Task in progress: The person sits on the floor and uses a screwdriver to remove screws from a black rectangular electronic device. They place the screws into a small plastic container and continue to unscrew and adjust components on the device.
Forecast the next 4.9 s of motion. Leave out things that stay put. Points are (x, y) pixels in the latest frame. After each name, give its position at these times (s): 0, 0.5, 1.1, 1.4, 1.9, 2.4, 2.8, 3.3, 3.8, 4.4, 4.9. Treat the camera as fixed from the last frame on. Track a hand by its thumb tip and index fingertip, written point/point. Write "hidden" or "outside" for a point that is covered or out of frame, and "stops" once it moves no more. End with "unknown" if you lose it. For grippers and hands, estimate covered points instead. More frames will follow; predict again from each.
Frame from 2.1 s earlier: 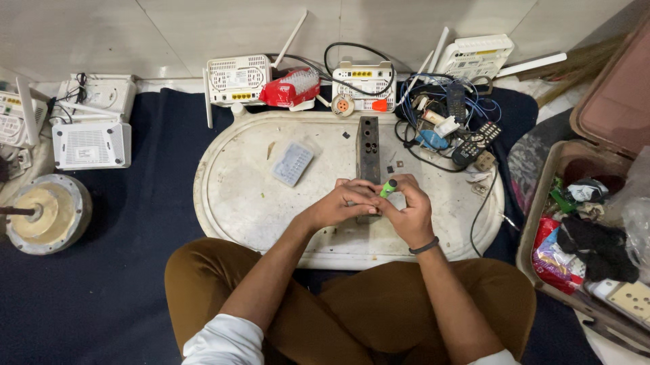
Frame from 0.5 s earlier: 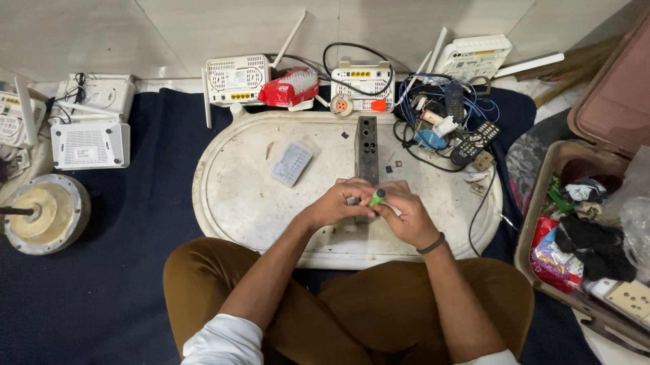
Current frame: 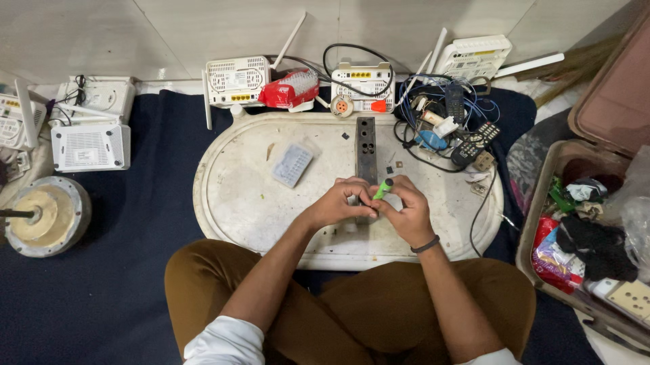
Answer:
green-handled screwdriver: (381, 192) (378, 192) (378, 194) (377, 194) (375, 195) (373, 194) (377, 189) (380, 192) (368, 196) (372, 191) (375, 191)
right hand: (373, 203)/(375, 189) (377, 202)/(372, 192) (374, 205)/(369, 190) (374, 207)/(370, 188) (370, 208)/(368, 197) (365, 209)/(368, 198) (375, 203)/(373, 193) (370, 206)/(371, 189) (372, 208)/(367, 201) (373, 206)/(375, 195) (370, 210)/(371, 193)

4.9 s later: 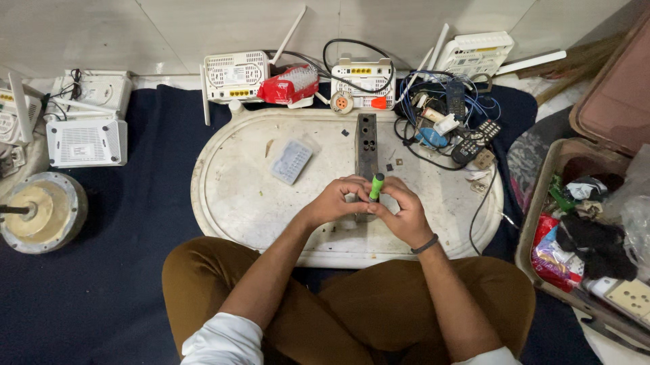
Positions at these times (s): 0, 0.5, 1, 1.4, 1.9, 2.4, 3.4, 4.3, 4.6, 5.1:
green-handled screwdriver: (376, 189) (370, 189) (399, 170) (397, 165) (388, 169) (388, 171) (381, 169) (379, 170) (386, 169) (385, 172)
left hand: (371, 212)/(367, 205) (373, 210)/(361, 205) (372, 216)/(378, 211) (373, 213)/(377, 209) (352, 177)/(358, 176) (329, 223)/(334, 222) (354, 178)/(353, 172) (357, 176)/(352, 172) (358, 177)/(355, 178) (358, 177)/(355, 165)
right hand: (370, 207)/(371, 190) (375, 201)/(370, 192) (396, 185)/(393, 164) (397, 180)/(394, 161) (374, 187)/(382, 167) (373, 186)/(383, 167) (381, 180)/(379, 170) (382, 180)/(376, 185) (381, 179)/(378, 183) (380, 180)/(377, 193)

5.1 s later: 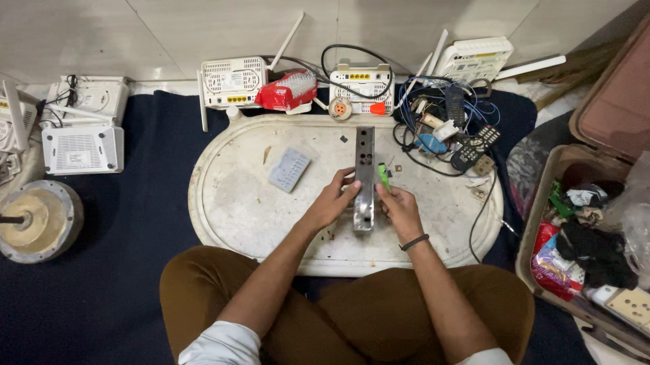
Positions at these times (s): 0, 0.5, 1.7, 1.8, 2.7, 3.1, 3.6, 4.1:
green-handled screwdriver: (384, 177) (381, 185) (404, 166) (409, 162) (400, 159) stops
black rectangular electronic device: (365, 178) (366, 207) (364, 208) (364, 206) (370, 213) stops
left hand: (357, 183)/(354, 171) (364, 195)/(359, 198) (370, 192)/(364, 159) (369, 192)/(365, 158) (367, 180)/(375, 165) stops
right hand: (379, 186)/(377, 199) (376, 189)/(380, 212) (398, 175)/(387, 172) (409, 168)/(394, 169) (386, 164)/(386, 157) (389, 164)/(389, 156) (385, 165)/(384, 155) (386, 164)/(383, 157)

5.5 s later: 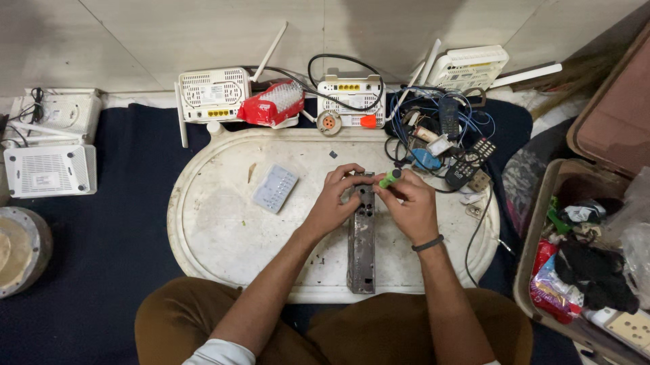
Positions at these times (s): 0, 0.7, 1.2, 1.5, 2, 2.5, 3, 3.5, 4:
green-handled screwdriver: (387, 180) (394, 174) (400, 176) (405, 172) (370, 185) (350, 205) (374, 196) (398, 187) (388, 188)
black rectangular electronic device: (362, 233) (363, 234) (363, 235) (363, 234) (369, 234) (381, 186) (369, 207) (375, 202) (364, 206)
left hand: (357, 198)/(369, 182) (360, 199)/(369, 182) (358, 200)/(366, 171) (358, 196)/(361, 165) (345, 205)/(358, 165) (352, 238)/(344, 196) (339, 249)/(337, 213) (361, 259)/(359, 201) (363, 241)/(356, 212)
right hand: (377, 189)/(377, 179) (387, 187)/(382, 167) (395, 184)/(396, 156) (394, 180)/(397, 161) (357, 211)/(370, 178) (377, 211)/(350, 188) (370, 229)/(368, 177) (372, 198)/(385, 177) (370, 193)/(371, 176)

